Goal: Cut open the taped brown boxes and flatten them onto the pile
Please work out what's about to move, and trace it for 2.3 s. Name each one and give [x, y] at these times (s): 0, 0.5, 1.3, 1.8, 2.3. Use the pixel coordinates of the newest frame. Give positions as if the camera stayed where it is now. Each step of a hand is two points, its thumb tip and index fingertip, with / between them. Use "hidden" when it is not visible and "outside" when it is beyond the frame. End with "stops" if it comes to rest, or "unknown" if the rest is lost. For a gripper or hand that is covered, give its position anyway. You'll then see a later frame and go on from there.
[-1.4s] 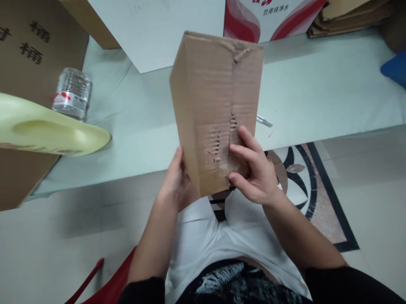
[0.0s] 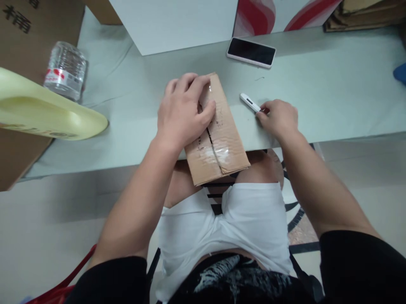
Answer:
white utility knife: [255, 106] [259, 124] [278, 207] [293, 232] [278, 115]
left hand: [213, 103]/[205, 88] [209, 108]/[208, 86] [212, 115]/[217, 89] [212, 115]/[216, 89] [206, 114]/[210, 84]

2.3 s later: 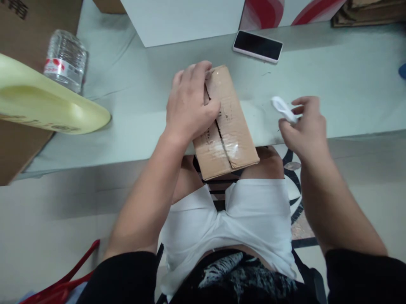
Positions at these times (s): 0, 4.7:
brown cardboard box with clear tape: [223, 124] [258, 207]
white utility knife: [285, 111] [268, 104]
left hand: [215, 107]/[221, 76] [194, 174]/[190, 166]
right hand: [282, 126]/[289, 107] [259, 163]/[250, 151]

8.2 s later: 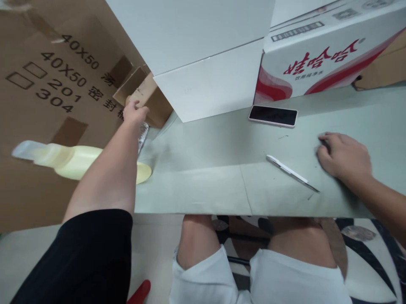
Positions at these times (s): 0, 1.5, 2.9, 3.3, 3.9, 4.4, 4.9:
brown cardboard box with torn patch: [147, 97] [223, 201] [224, 200] [243, 198] [249, 194] [251, 192] [252, 198]
white utility knife: [291, 172] [291, 172] [291, 172] [291, 172] [291, 172] [300, 149] [270, 206]
left hand: [149, 110]/[142, 102] [190, 230]/[188, 216] unknown
right hand: [320, 144]/[319, 139] [273, 233]/[263, 209] [250, 266]/[249, 229] [266, 237]/[256, 214] [299, 218]/[275, 200] [297, 160]/[301, 161] [234, 188]/[241, 177]

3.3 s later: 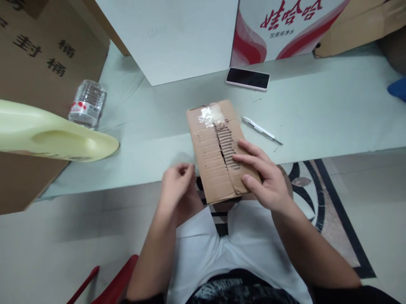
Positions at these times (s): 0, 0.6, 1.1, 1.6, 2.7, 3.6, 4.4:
white utility knife: [261, 130] [261, 130] [267, 110] [242, 143] [228, 142] [234, 151] [236, 149]
left hand: [198, 163]/[195, 172] [199, 134]/[204, 118] [199, 135]/[201, 116] [197, 135]/[203, 117] [199, 131]/[207, 120] [196, 132]/[206, 121] [196, 135]/[206, 121]
right hand: [239, 176]/[231, 159] [265, 156]/[247, 147] [264, 121]/[267, 121] [210, 131]/[216, 125] [207, 138]/[208, 132] [214, 142]/[216, 141] [215, 141]/[216, 132]

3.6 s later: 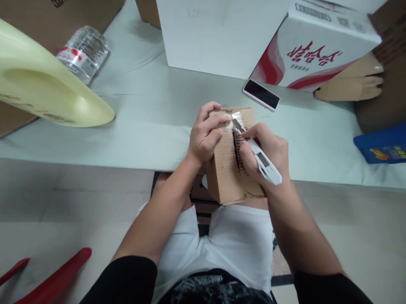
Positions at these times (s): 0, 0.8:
right hand: [241, 143]/[242, 143] [240, 142]/[241, 135]

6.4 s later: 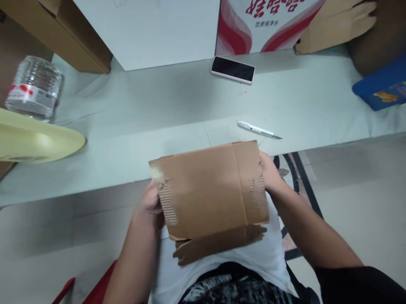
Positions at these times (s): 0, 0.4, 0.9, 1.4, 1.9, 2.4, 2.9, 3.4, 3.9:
brown cardboard box with torn patch: [211, 198] [207, 174] [290, 121] [315, 69] [339, 19] stops
left hand: [171, 175]/[177, 175] [174, 171]/[172, 160] [194, 142]/[191, 135] [199, 148]/[198, 140] [199, 147]/[196, 140] [200, 148]/[197, 141] [199, 148]/[197, 141] [198, 145]/[198, 142] [153, 107]/[155, 111]
right hand: [237, 162]/[240, 159] [282, 157]/[261, 160] [325, 171]/[326, 176] unknown

